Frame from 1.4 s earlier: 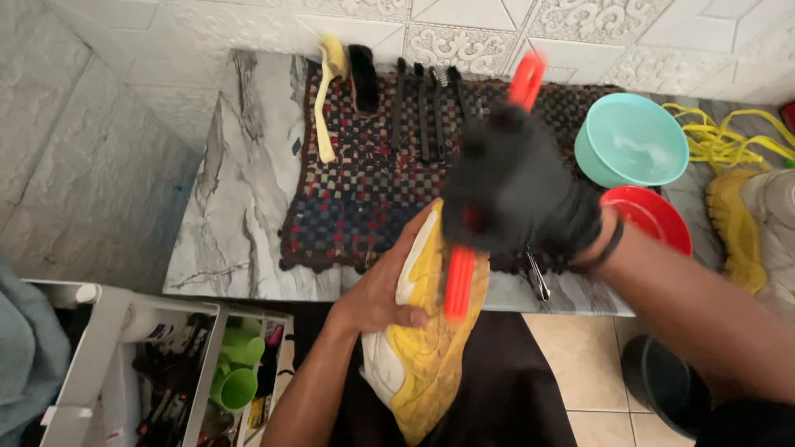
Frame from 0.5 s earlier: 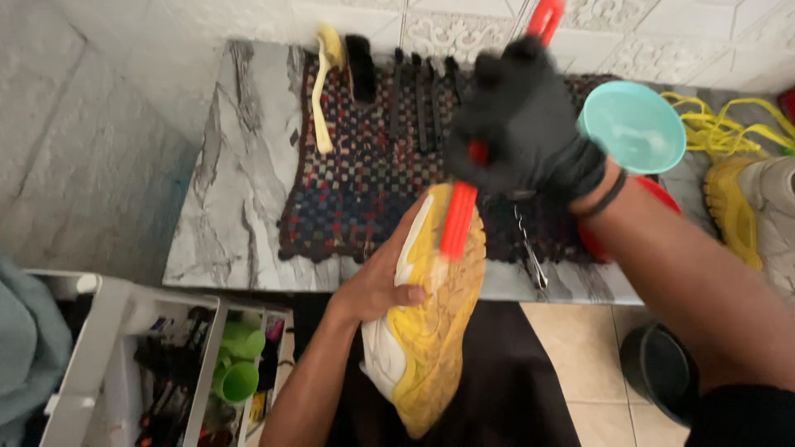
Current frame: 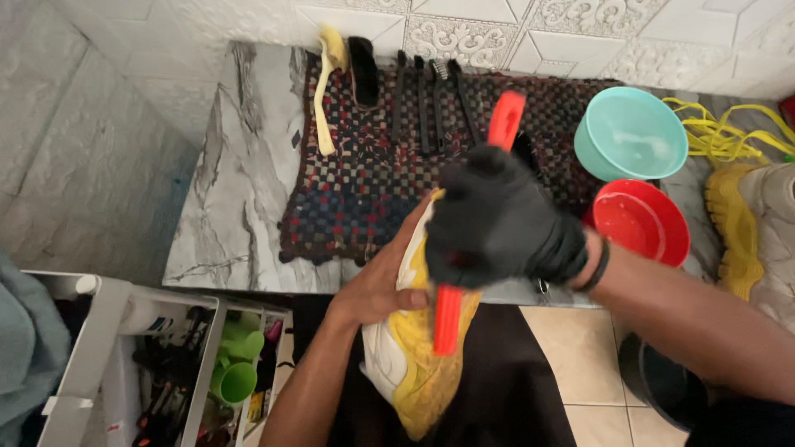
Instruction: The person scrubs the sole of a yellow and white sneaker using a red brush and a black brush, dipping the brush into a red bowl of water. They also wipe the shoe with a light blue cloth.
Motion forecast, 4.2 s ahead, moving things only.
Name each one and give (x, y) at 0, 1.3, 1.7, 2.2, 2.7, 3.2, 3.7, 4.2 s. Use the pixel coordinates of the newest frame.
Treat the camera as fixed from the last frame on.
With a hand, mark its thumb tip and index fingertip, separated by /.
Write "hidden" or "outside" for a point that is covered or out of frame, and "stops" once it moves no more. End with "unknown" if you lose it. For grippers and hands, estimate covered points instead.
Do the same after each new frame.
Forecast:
red long-handled brush: (476, 225) (479, 249) (505, 198) (501, 204) (513, 201) (515, 201) (500, 197) (514, 162)
left hand: (428, 302)/(435, 198) (428, 287)/(433, 196) (431, 287)/(431, 200) (430, 306)/(436, 197) (428, 292)/(435, 198) (427, 291)/(432, 196) (426, 290)/(433, 195) (420, 280)/(433, 198)
right hand: (424, 254)/(454, 248) (423, 274)/(467, 278) (453, 213)/(477, 234) (452, 241)/(464, 230) (469, 246)/(477, 226) (469, 225)/(474, 214) (474, 172)/(501, 185) (483, 162)/(496, 179)

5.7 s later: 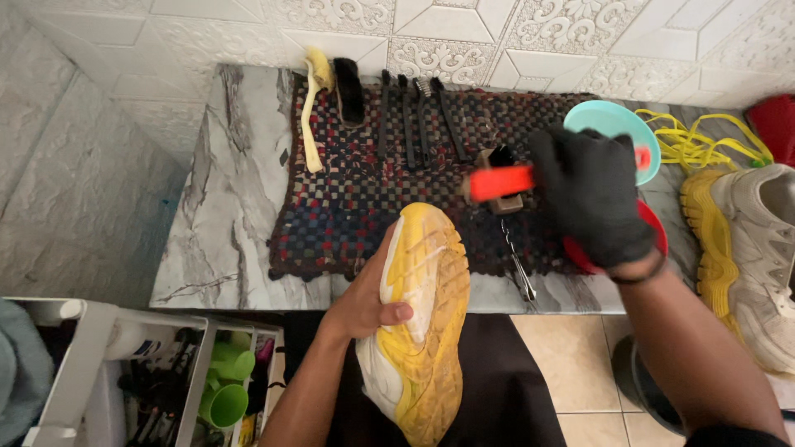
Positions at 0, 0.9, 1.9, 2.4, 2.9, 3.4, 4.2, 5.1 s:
red long-handled brush: (559, 173) (463, 228) (498, 213) (650, 170) (645, 174) (653, 169) (654, 255) (647, 253)
thin metal pick tool: (519, 264) (510, 242) (515, 246) stops
left hand: (418, 330)/(421, 221) (418, 335)/(422, 225) (416, 333)/(420, 224) (412, 314)/(425, 228) stops
right hand: (532, 145)/(546, 177) (518, 273)/(529, 260) (483, 241)/(506, 257) (655, 180)/(671, 176) (646, 188)/(662, 181) (653, 191)/(664, 178) (670, 284)/(674, 271) (661, 285)/(662, 263)

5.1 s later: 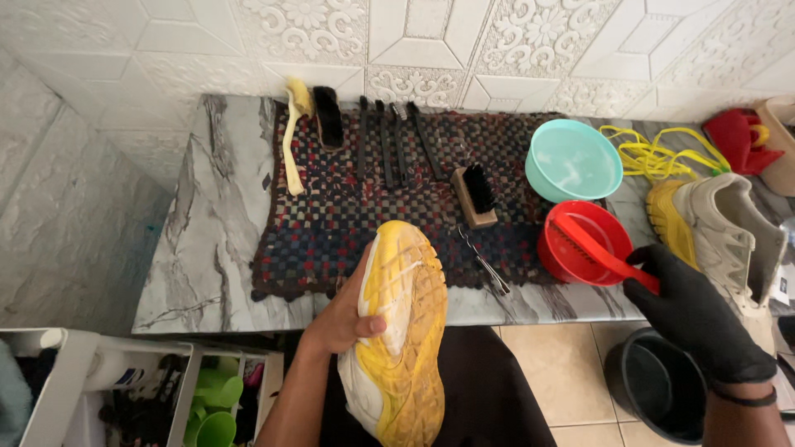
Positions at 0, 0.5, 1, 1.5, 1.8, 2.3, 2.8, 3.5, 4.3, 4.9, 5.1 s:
red long-handled brush: (611, 261) (610, 259) (610, 259) (606, 255) (610, 257) (613, 253) (600, 233) (468, 199) (446, 234) (468, 187) (450, 245)
right hand: (630, 291)/(630, 269) (634, 290)/(632, 271) (629, 285)/(634, 271) (619, 281)/(624, 261) (623, 283)/(631, 269) (626, 278)/(631, 267) (612, 254)/(605, 234) (431, 210)/(456, 209) (405, 251)/(431, 252) (441, 232)/(446, 212) (417, 254)/(438, 256)

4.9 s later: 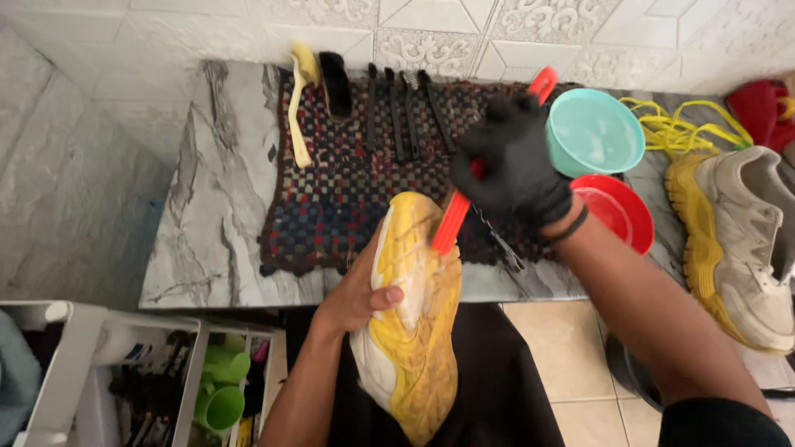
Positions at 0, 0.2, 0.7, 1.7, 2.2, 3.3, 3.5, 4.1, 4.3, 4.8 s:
red long-handled brush: (488, 163) (469, 223) (490, 222) (518, 258) (466, 278) (488, 161) (479, 179) (494, 197) (530, 172) (516, 198)
left hand: (412, 311)/(411, 217) (415, 300)/(414, 212) (413, 294)/(408, 211) (417, 287)/(406, 210) (412, 298)/(405, 214) (403, 316)/(411, 214) (402, 312)/(406, 212) (395, 316)/(399, 211) (400, 314)/(402, 213) (402, 312)/(401, 210)
right hand: (459, 210)/(464, 190) (435, 232)/(456, 235) (449, 226)/(469, 227) (502, 244)/(505, 256) (441, 269)/(461, 279) (453, 164)/(478, 169) (446, 186)/(471, 189) (465, 182)/(486, 204) (502, 161)/(520, 185) (482, 183)/(496, 206)

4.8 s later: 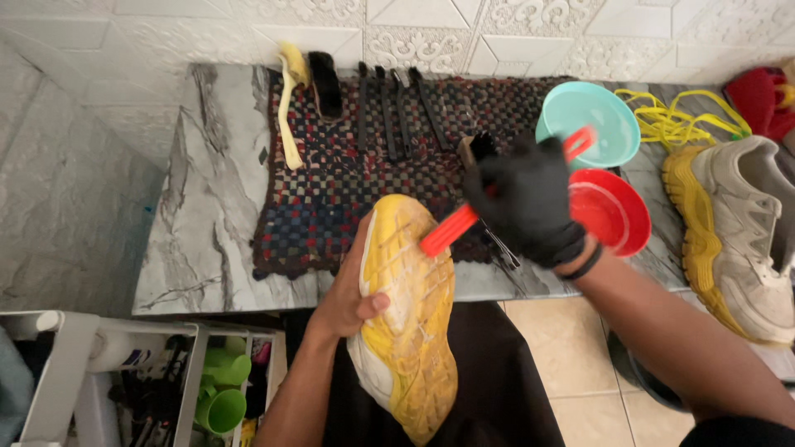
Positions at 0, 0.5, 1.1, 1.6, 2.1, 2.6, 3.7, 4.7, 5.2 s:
red long-handled brush: (507, 191) (677, 114) (625, 145) (665, 194) (635, 231) (652, 222) (436, 189) (504, 165) (483, 198)
left hand: (392, 310)/(391, 206) (390, 297)/(394, 213) (390, 296)/(389, 214) (388, 295)/(383, 216) (391, 296)/(392, 216) (390, 294)/(387, 216) (392, 301)/(388, 213) (411, 302)/(400, 206) (415, 316)/(416, 214)
right hand: (472, 177)/(488, 200) (651, 109)/(669, 100) (634, 173)/(630, 152) (679, 226)/(670, 197) (649, 262)/(642, 237) (674, 257)/(660, 218) (402, 193)/(427, 201) (481, 148)/(492, 176) (462, 171)/(475, 205)

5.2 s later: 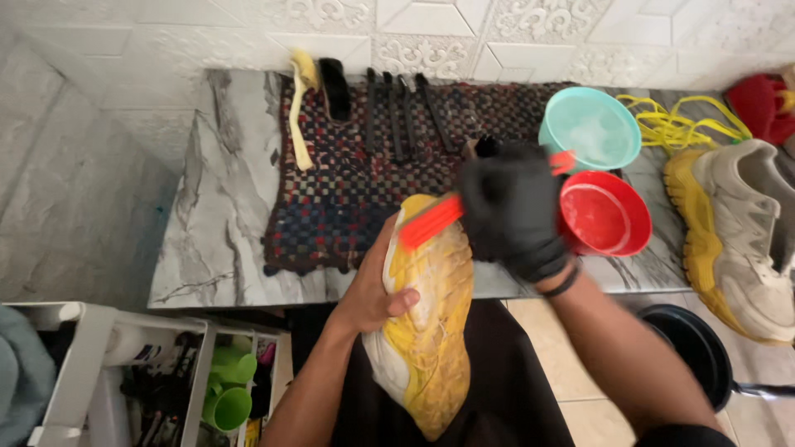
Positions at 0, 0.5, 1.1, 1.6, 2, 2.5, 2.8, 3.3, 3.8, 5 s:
yellow and white sneaker: (422, 315) (430, 342) (437, 367) (450, 367) (446, 362) (433, 353) (433, 356) (430, 347) (432, 343) (437, 359)
red long-handled brush: (488, 197) (471, 237) (535, 199) (487, 257) (486, 233) (541, 185) (545, 176) (512, 208) (486, 236) (480, 248)
left hand: (422, 310)/(423, 213) (417, 368)/(407, 232) (403, 414)/(391, 276) (431, 411)/(414, 267) (442, 403)/(430, 271) (435, 378)/(417, 263) (439, 390)/(416, 263) (413, 359)/(414, 243) (415, 357)/(404, 244) (407, 346)/(436, 263)
right hand: (468, 172)/(480, 204) (451, 210)/(469, 238) (514, 174)/(535, 209) (469, 223)/(480, 252) (466, 215)/(480, 239) (499, 158)/(532, 200) (493, 157)/(536, 198) (488, 177)/(513, 220) (468, 217)/(483, 235) (441, 240)/(475, 249)

